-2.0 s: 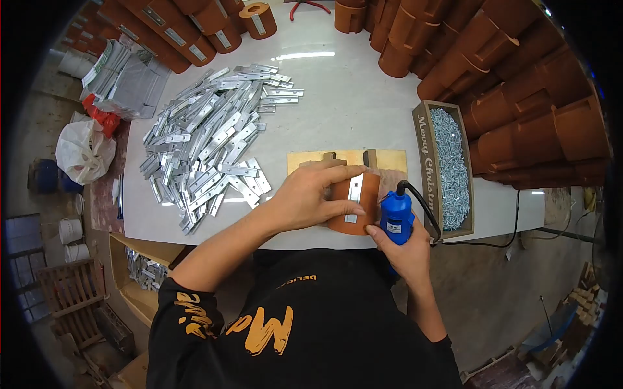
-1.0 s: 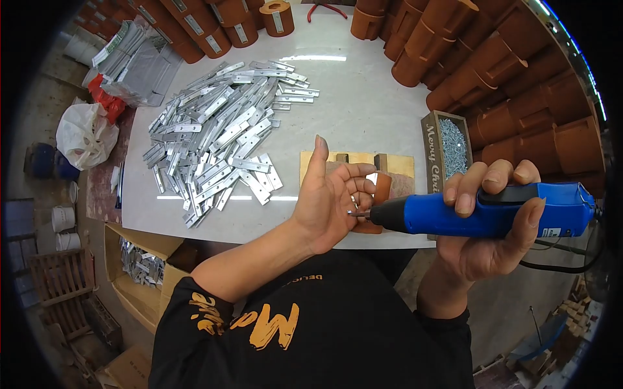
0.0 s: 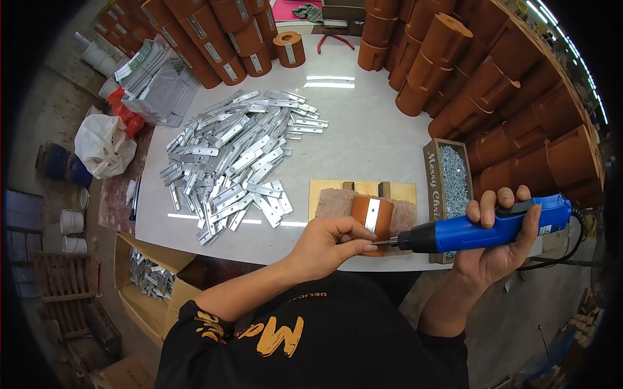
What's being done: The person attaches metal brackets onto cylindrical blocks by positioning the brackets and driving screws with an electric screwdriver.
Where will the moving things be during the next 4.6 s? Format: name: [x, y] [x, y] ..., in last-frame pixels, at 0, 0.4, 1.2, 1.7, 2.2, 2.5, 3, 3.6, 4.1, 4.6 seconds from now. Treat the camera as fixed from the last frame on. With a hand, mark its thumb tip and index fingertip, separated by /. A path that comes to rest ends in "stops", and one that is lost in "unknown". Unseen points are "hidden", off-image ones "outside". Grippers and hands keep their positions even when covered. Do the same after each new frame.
blue electric screwdriver: [482, 229] [482, 226] [510, 224] [494, 225] [480, 213] [475, 210] [463, 214] [450, 190] [494, 210] [464, 215]
small silver screw: [375, 243] [377, 246] [378, 244] [391, 222] [384, 210] [381, 209] [374, 207] [366, 201] hidden hidden
left hand: [366, 247]/[369, 238] [370, 243]/[370, 246] [375, 236]/[368, 252] [363, 263]/[365, 187] [368, 264]/[373, 197] [370, 261]/[375, 196] [371, 259]/[376, 198] [372, 252]/[373, 197] [374, 253]/[369, 189] [328, 174]/[369, 194]
right hand: [538, 211]/[524, 194] [535, 209]/[521, 193] [523, 204]/[511, 193] [537, 215]/[527, 193] [484, 201]/[483, 174] [466, 197]/[469, 172] [436, 199]/[452, 181] [413, 174]/[426, 162] [479, 220]/[483, 181] [450, 211]/[461, 185]

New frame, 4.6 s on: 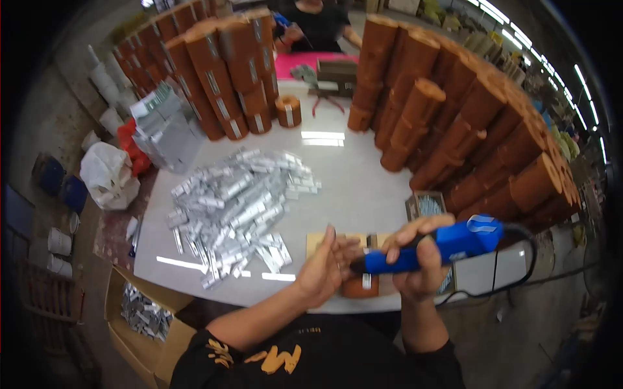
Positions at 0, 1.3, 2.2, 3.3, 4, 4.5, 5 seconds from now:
blue electric screwdriver: [433, 247] [465, 249] [439, 267] [446, 264] [446, 265] [446, 264] [434, 267]
flat metal bracket: [367, 279] [367, 279] [367, 268] stops
small silver screw: hidden [370, 282] [369, 267] hidden hidden hidden hidden
left hand: [327, 228]/[360, 243] [373, 287]/[367, 285] [368, 298]/[372, 255] [371, 284]/[370, 272] [370, 282]/[375, 269] stops
right hand: [422, 245]/[429, 226] [477, 233]/[470, 228] [435, 264]/[443, 245] [410, 263]/[429, 248] [405, 266]/[426, 252] [404, 264]/[428, 249] [392, 270]/[409, 252]

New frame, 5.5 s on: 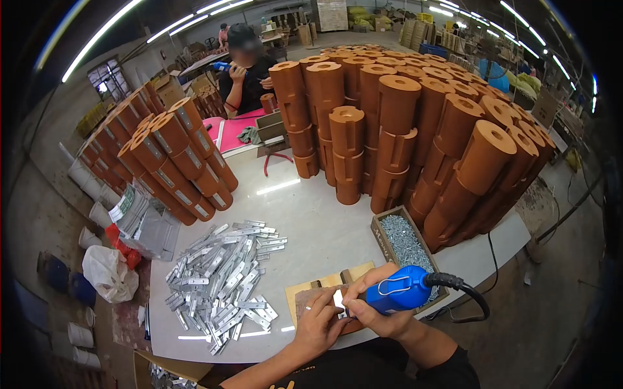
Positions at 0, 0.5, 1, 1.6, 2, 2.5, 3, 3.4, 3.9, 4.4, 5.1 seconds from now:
blue electric screwdriver: [394, 292] [425, 277] [450, 267] [439, 270] [436, 269] [433, 270] [429, 278] [418, 284] [395, 293] [367, 287] [362, 289]
small silver screw: hidden hidden [349, 311] [350, 323] [350, 324] [348, 323] [344, 317] hidden hidden hidden hidden
left hand: [345, 319]/[341, 308] [345, 315]/[344, 309] [345, 317]/[346, 312] [343, 321]/[345, 326] [345, 327]/[345, 329] [348, 327]/[342, 327] [345, 319]/[341, 319] [345, 318]/[342, 318] [345, 316]/[342, 312] stops
right hand: [350, 302]/[366, 284] [395, 282]/[404, 268] [462, 253]/[453, 249] [459, 247]/[447, 246] [453, 249]/[443, 245] [445, 251]/[435, 248] [421, 273]/[418, 259] [381, 292]/[394, 276] [350, 306]/[366, 285] [324, 305]/[336, 285] [320, 304]/[331, 284]

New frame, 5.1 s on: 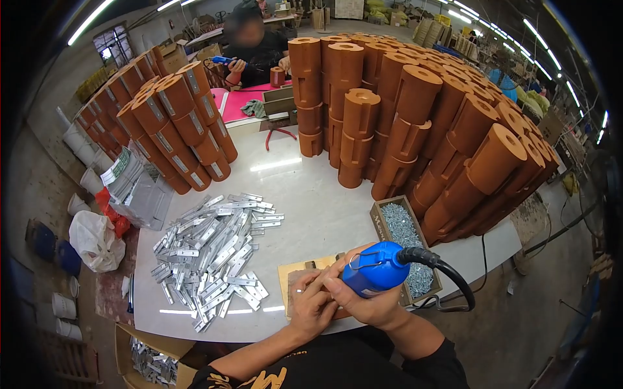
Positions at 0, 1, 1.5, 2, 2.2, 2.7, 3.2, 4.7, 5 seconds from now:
blue electric screwdriver: [373, 271] [374, 267] [378, 260] [376, 259] [376, 263] [370, 282] [359, 283] [429, 280] [457, 259]
small silver screw: hidden hidden hidden hidden hidden [323, 301] [303, 299] hidden hidden
left hand: [336, 302]/[335, 294] [337, 302]/[335, 296] [337, 311]/[334, 298] [336, 310]/[335, 298] [336, 304]/[332, 297] [336, 302]/[330, 296] [347, 307]/[332, 285] [337, 317]/[331, 267] [341, 316]/[343, 272]
right hand: [328, 284]/[342, 263] [328, 284]/[343, 262] [334, 270]/[343, 257] [333, 269]/[343, 255] [332, 273]/[343, 258] [338, 281]/[347, 268] [330, 281]/[340, 266] [428, 265]/[431, 258] [459, 241]/[463, 236]

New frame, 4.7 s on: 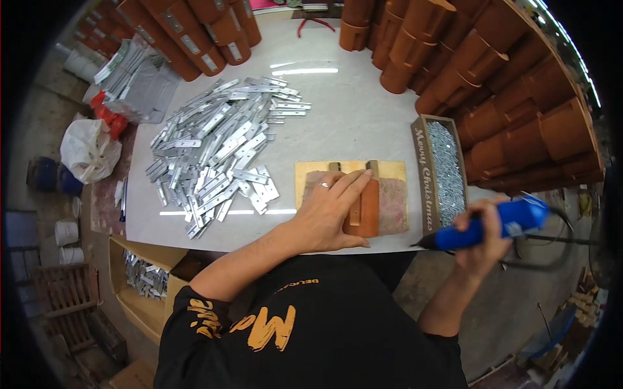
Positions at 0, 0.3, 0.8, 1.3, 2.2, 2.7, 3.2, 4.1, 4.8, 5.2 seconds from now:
blue electric screwdriver: [484, 226] [515, 214] [507, 209] [515, 223] [524, 229] [483, 197] [478, 200] [475, 198] [472, 198] [463, 202]
flat metal bracket: [293, 106] [293, 106] [296, 100] [364, 166] [374, 202] [366, 201] stops
small silver screw: hidden hidden hidden hidden hidden [372, 202] [366, 209] [367, 210] [366, 183] [366, 185]
left hand: [361, 239]/[369, 174] [366, 239]/[381, 185] [303, 106]/[305, 98] [369, 152]/[364, 143] [385, 204]/[374, 147] [366, 190]/[363, 213] [353, 209]/[349, 212] [362, 198]/[362, 216] [354, 199]/[353, 187] [368, 197]/[370, 183]
right hand: [489, 208]/[491, 200] [524, 194]/[526, 190] [511, 188]/[513, 187] [533, 208]/[530, 203] [553, 229]/[548, 216] [538, 186]/[527, 170] [530, 188]/[519, 172] [522, 186]/[510, 166] [502, 198]/[497, 168] [469, 211]/[476, 174]

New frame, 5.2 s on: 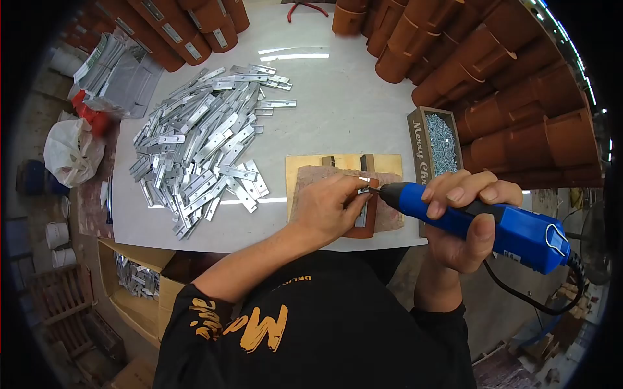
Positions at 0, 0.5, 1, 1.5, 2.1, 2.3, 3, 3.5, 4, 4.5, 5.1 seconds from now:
blue electric screwdriver: [477, 222] [475, 228] [466, 191] [474, 180] [453, 175] [448, 171] [511, 228] [513, 247] [511, 243] [505, 233] [503, 237]
small silver screw: hidden hidden hidden hidden hidden hidden [355, 216] [363, 235] stops
left hand: [365, 196]/[369, 182] [365, 196]/[371, 185] [365, 199]/[365, 189] [361, 199]/[362, 186] [368, 202]/[364, 182] [364, 203]/[360, 183] [342, 205]/[350, 202] [357, 226]/[353, 231] [356, 233]/[352, 233] [354, 235]/[357, 234] [360, 234]/[361, 242]
right hand: [484, 234]/[491, 190] [466, 247]/[478, 198] [396, 188]/[426, 160] [398, 169]/[426, 152] [389, 167]/[411, 146] [387, 165]/[410, 147] [536, 225]/[527, 193] [542, 253]/[533, 218] [550, 241]/[541, 213] [546, 226]/[537, 204] [541, 227]/[532, 205]

